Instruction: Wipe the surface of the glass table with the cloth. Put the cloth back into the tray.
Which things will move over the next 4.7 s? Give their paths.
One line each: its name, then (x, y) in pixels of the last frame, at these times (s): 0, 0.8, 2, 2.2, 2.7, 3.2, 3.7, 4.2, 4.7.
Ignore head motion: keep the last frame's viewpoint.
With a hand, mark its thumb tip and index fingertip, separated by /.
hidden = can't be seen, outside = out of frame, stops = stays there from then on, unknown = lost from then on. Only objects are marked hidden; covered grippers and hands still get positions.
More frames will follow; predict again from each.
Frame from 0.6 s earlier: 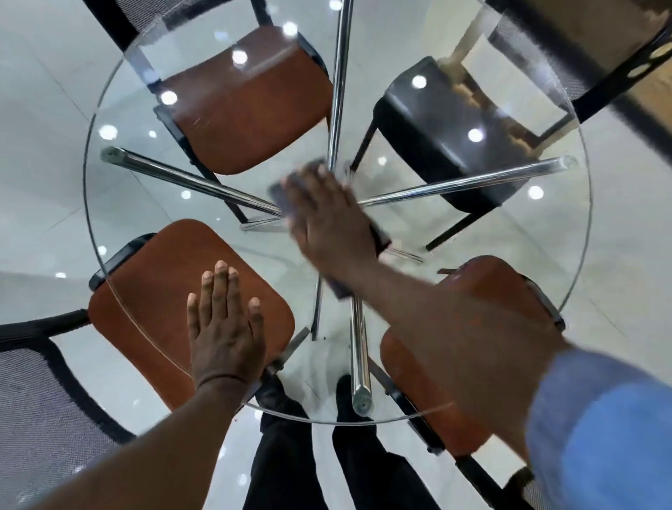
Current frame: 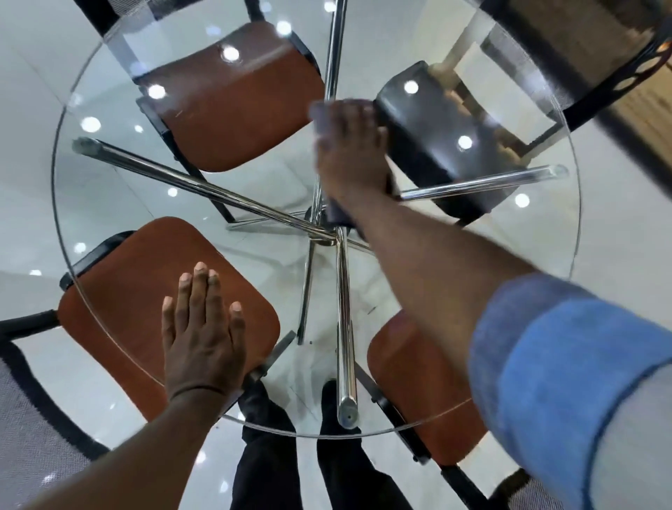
dark grey folded cloth: (352, 163) (317, 283) (378, 254) (328, 256) (278, 247) (134, 316) (280, 417) (455, 440) outside
left hand: (231, 307)/(207, 274) (253, 303)/(219, 270) (234, 308)/(205, 275) (214, 306)/(199, 272) (103, 309)/(57, 283) (36, 344)/(59, 341) (119, 409)/(142, 425) (249, 463)/(264, 482) unknown
right hand: (314, 153)/(325, 115) (281, 285)/(282, 239) (349, 227)/(369, 190) (283, 232)/(309, 192) (239, 233)/(237, 186) (97, 343)/(69, 294) (245, 434)/(211, 400) (443, 414)/(438, 354) unknown

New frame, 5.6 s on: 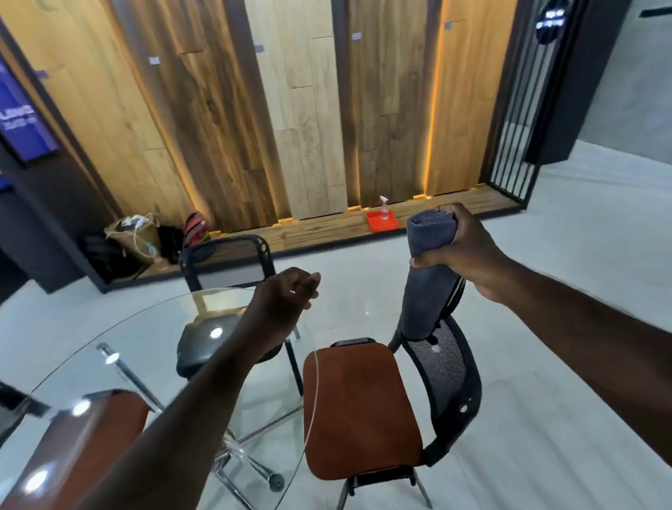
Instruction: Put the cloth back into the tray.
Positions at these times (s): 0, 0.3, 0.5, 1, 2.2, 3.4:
dark grey folded cloth: (430, 273) (537, 254) (589, 237) (602, 189) (465, 132) (396, 155)
left hand: (324, 272)/(323, 284) (444, 237)/(440, 247) (503, 220)/(498, 230) (514, 171)/(509, 180) (433, 132)/(424, 132) (378, 149)/(374, 152)
right hand: (416, 268)/(434, 225) (521, 243)/(527, 206) (569, 223)/(584, 188) (603, 168)/(597, 146) (460, 127)/(461, 121) (397, 155)/(398, 152)

